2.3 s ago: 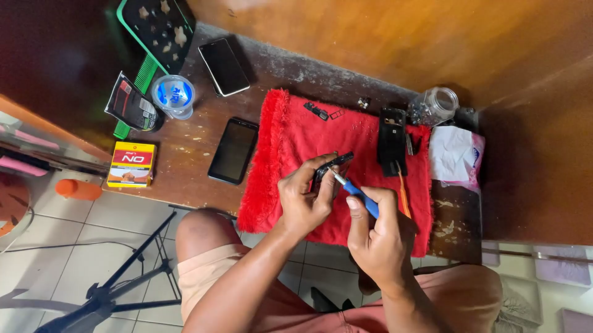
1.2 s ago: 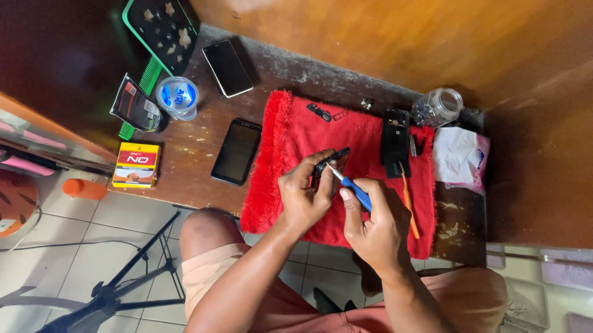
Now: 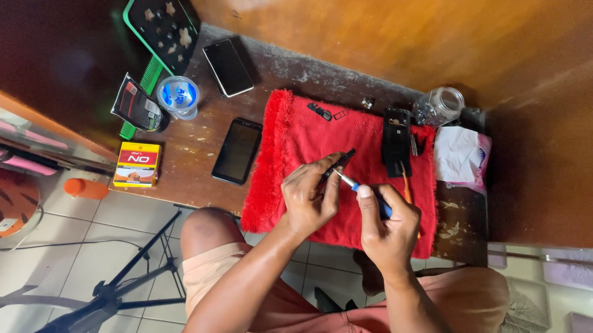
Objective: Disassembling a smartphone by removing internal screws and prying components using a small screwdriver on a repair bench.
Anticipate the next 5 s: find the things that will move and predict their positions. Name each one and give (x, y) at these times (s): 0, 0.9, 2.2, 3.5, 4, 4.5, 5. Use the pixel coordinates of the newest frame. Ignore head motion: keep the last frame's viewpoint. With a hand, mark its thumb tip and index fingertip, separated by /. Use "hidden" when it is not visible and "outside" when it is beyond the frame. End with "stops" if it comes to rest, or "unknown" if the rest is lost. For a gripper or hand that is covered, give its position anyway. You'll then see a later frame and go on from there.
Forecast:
blue-handled screwdriver: (362, 191) (380, 135) (367, 156) (376, 172) (393, 188) (411, 222) (412, 232)
opened smartphone chassis: (334, 167) (314, 169) (332, 185) (338, 191) (350, 197) (373, 227) (380, 240)
left hand: (342, 166)/(342, 165) (316, 136)/(314, 130) (339, 145)/(339, 142) (350, 161)/(353, 160) (365, 172)/(367, 172) (380, 203)/(383, 205) (385, 216)/(387, 215)
right hand: (366, 190)/(359, 201) (368, 131)/(373, 130) (362, 153)/(362, 147) (372, 169)/(372, 163) (389, 186)/(390, 180) (402, 223)/(412, 217) (419, 233)/(411, 223)

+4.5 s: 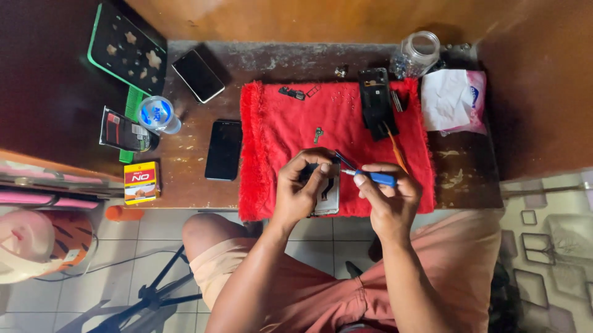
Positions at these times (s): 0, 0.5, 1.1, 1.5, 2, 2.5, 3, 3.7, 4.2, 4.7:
blue-handled screwdriver: (367, 175) (366, 184) (374, 185) (374, 184) (372, 182) (342, 185) (330, 176) (325, 175) (319, 175) (307, 158)
opened smartphone chassis: (325, 188) (334, 198) (338, 197) (330, 189) (335, 196) (327, 180) (319, 172) (315, 171) (312, 169) (302, 152)
left hand: (327, 163)/(331, 164) (335, 175)/(337, 174) (341, 176)/(344, 176) (341, 177)/(345, 177) (333, 173)/(331, 155) (321, 167)/(313, 154) (319, 162)/(308, 147) (316, 162)/(305, 145) (311, 159)/(303, 144) (297, 143)/(289, 132)
right hand: (358, 177)/(366, 169) (372, 184)/(365, 176) (375, 185)/(370, 178) (373, 185)/(370, 177) (375, 185)/(376, 177) (339, 185)/(346, 177) (325, 175)/(330, 168) (321, 174)/(327, 166) (311, 174)/(321, 171) (305, 163)/(312, 154)

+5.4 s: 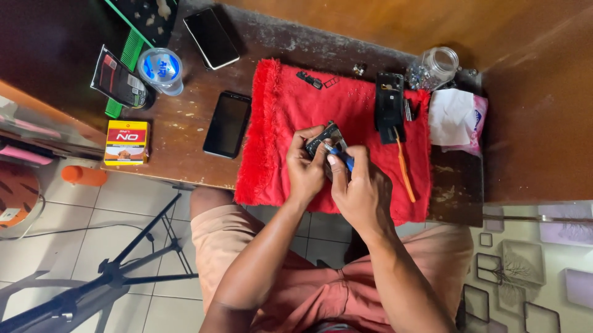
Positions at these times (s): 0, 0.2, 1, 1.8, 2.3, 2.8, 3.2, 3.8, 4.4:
blue-handled screwdriver: (342, 155) (340, 159) (338, 161) (342, 158) (340, 160) (342, 162) (343, 163) (346, 166) (348, 167)
left hand: (326, 141)/(318, 128) (327, 140)/(319, 128) (327, 142)/(320, 130) (327, 143)/(322, 130) (329, 143)/(323, 132) (329, 144)/(324, 134) (328, 145)/(325, 135) (331, 147)/(328, 136) (334, 149)/(333, 138)
right hand: (332, 158)/(347, 154) (333, 161)/(344, 160) (323, 167)/(331, 154) (332, 160)/(341, 154) (334, 160)/(348, 165) (333, 162)/(347, 169) (336, 161)/(351, 174) stops

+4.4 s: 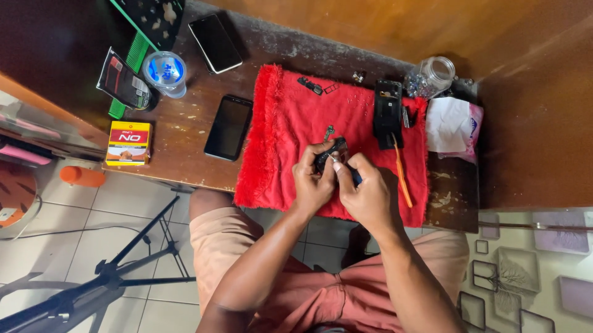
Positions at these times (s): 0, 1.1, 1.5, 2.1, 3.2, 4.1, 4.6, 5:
blue-handled screwdriver: (347, 170) (350, 175) (354, 173) (385, 146) (373, 98) (340, 139) stops
opened smartphone chassis: (332, 158) (332, 161) (333, 162) (317, 159) (316, 161) stops
left hand: (334, 152)/(333, 142) (335, 156)/(336, 148) (339, 158)/(340, 148) (296, 136)/(286, 128) (311, 134)/(302, 122) (308, 136)/(308, 132) stops
right hand: (338, 166)/(348, 173) (340, 169)/(348, 173) (348, 167)/(353, 176) (379, 141)/(388, 139) (369, 95)/(370, 91) (336, 138)/(336, 131) (331, 139)/(330, 132) (332, 138)/(331, 133)

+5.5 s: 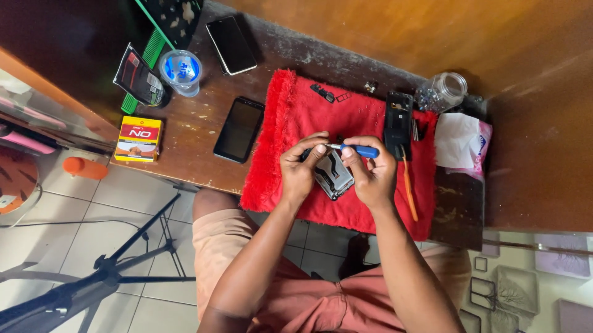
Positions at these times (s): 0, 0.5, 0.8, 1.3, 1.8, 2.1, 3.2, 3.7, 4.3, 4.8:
blue-handled screwdriver: (353, 149) (360, 155) (351, 158) (343, 161) (341, 159) (337, 163) (342, 162) stops
left hand: (327, 146)/(326, 140) (318, 163)/(305, 121) (329, 155)/(307, 122) (326, 153)/(315, 128) (328, 154)/(318, 129) (327, 153)/(316, 128) (330, 157)/(322, 131) stops
right hand: (346, 149)/(347, 142) (354, 154)/(354, 147) (345, 157)/(347, 149) (334, 159)/(337, 154) (332, 158)/(335, 153) (327, 162)/(329, 154) (338, 167)/(350, 153) (341, 169)/(357, 170) (341, 169)/(353, 168) (338, 166)/(351, 165)

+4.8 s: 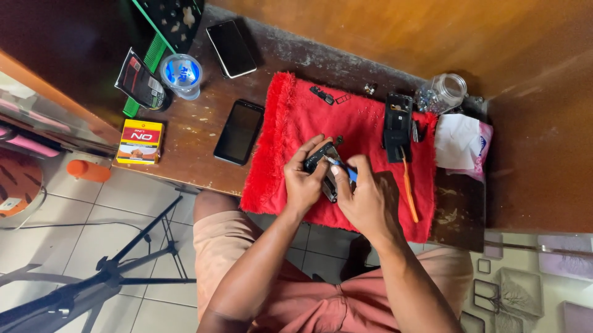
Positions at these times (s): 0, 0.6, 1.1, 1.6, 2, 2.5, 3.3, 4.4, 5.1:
blue-handled screwdriver: (343, 167) (345, 168) (342, 171) (341, 168) (342, 169) (343, 172) (348, 174) (385, 109) (385, 111)
left hand: (328, 160)/(321, 135) (328, 161)/(322, 135) (327, 161)/(321, 135) (328, 162)/(322, 137) (328, 162)/(322, 137) (328, 162)/(323, 138) (328, 162)/(324, 140) (317, 148)/(310, 134) (320, 148)/(314, 132)
right hand: (336, 168)/(349, 167) (338, 167)/(355, 170) (333, 173)/(347, 176) (338, 169)/(347, 170) (339, 170)/(348, 172) (339, 171)/(343, 178) (345, 168)/(348, 185) (377, 104)/(380, 105) (378, 105)/(381, 106)

